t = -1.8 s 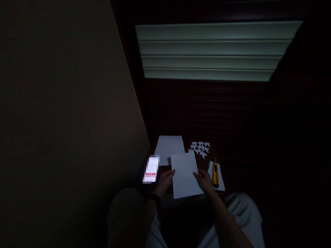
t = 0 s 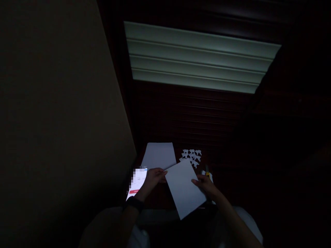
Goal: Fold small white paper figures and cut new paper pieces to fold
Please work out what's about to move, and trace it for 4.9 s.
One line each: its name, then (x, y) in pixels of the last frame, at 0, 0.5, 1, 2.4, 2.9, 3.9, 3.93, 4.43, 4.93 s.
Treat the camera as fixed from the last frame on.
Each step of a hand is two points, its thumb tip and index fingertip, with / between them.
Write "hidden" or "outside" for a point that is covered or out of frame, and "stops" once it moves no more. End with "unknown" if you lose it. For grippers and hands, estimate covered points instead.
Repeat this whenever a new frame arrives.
white paper sheet: (185, 187) (184, 185) (182, 178) (177, 169) (177, 172) (180, 175) (181, 177) (183, 176) (188, 183)
left hand: (166, 172)/(166, 174) (165, 168)/(166, 170) (164, 164)/(164, 166) (168, 163)/(168, 163) (172, 167)/(173, 170) (167, 164)/(167, 167) stops
right hand: (194, 182)/(193, 181) (193, 179)/(191, 176) (190, 173)/(187, 172) (187, 172)/(183, 169) (185, 175)/(187, 160) (189, 169)/(189, 174) (190, 169)/(189, 173) (191, 170)/(188, 166) (193, 171)/(190, 170)

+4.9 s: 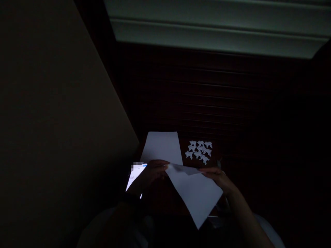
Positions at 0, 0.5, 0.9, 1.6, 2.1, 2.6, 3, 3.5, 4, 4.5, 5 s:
white paper sheet: (197, 191) (196, 188) (197, 190) (180, 180) (181, 183) (188, 192) (188, 179) (189, 177) (187, 178) (181, 185) (182, 182)
right hand: (204, 174)/(200, 170) (204, 173)/(200, 168) (205, 178)/(199, 170) (192, 176)/(187, 170) (195, 176)/(192, 161) (192, 169)/(193, 159) (194, 155)/(190, 151) (191, 154)/(190, 148) (187, 156)/(188, 149) (182, 161)/(184, 154) (186, 160)/(188, 154)

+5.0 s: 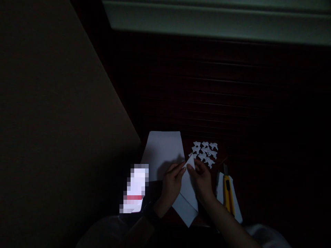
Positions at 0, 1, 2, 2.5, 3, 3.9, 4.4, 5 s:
right hand: (191, 167)/(193, 160) (197, 164)/(196, 161) (192, 167)/(189, 166) (193, 167)/(190, 164) (196, 164)/(195, 163) (196, 163)/(197, 165) stops

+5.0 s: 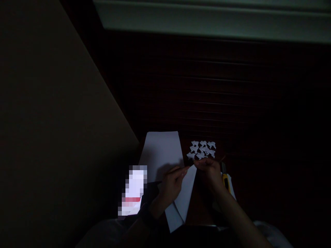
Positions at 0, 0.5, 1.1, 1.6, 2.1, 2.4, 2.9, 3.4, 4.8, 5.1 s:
right hand: (196, 163)/(197, 164) (197, 162)/(198, 163) (198, 160)/(197, 163) (195, 162)/(194, 165) (194, 163)/(193, 165) (193, 164)/(193, 167) (194, 164)/(194, 167) (192, 165)/(192, 169) (192, 166)/(191, 170) (195, 163)/(194, 167)

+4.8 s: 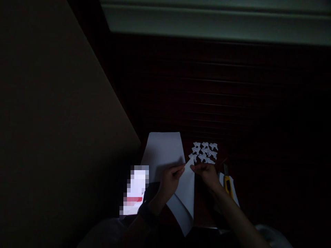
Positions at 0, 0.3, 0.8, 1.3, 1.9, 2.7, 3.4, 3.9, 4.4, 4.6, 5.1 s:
white paper sheet: (185, 196) (188, 192) (189, 191) (188, 193) (189, 191) (189, 191) (191, 188) (190, 187) (188, 200) (185, 198) (190, 184)
left hand: (184, 169)/(187, 165) (186, 171)/(189, 164) (185, 170)/(187, 165) (184, 170)/(186, 164) (183, 168)/(184, 163) (183, 169)/(184, 172) (183, 171)/(184, 174) (182, 169)/(183, 173) (178, 163)/(181, 165) (176, 161)/(180, 163) (180, 167)/(181, 172)
right hand: (193, 166)/(193, 171) (197, 163)/(196, 168) (196, 164)/(195, 169) (195, 165)/(194, 171) (194, 166)/(193, 173) (193, 166)/(195, 175) (195, 166)/(194, 173) (194, 166)/(196, 175) (185, 177)/(190, 185) (186, 176)/(189, 185) (197, 165)/(197, 173)

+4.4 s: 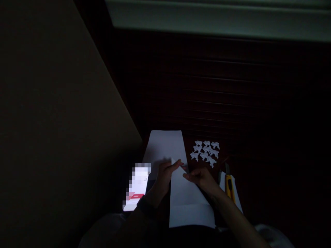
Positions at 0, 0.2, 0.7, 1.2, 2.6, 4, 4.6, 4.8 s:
white paper sheet: (189, 199) (186, 197) (191, 183) (189, 186) (178, 185) (176, 179) (195, 204) (195, 209)
left hand: (180, 162)/(183, 164) (178, 160)/(181, 162) (182, 166)/(183, 171) (183, 166)/(185, 170) (173, 159)/(173, 162) (168, 156)/(168, 160) (181, 175)/(183, 170) (185, 192)/(187, 192)
right hand: (187, 176)/(191, 184) (188, 175)/(190, 184) (198, 165)/(198, 173) (195, 168)/(197, 176) (202, 176)/(199, 182) (206, 177)/(201, 179) (195, 185)/(195, 187) (193, 192)/(193, 193)

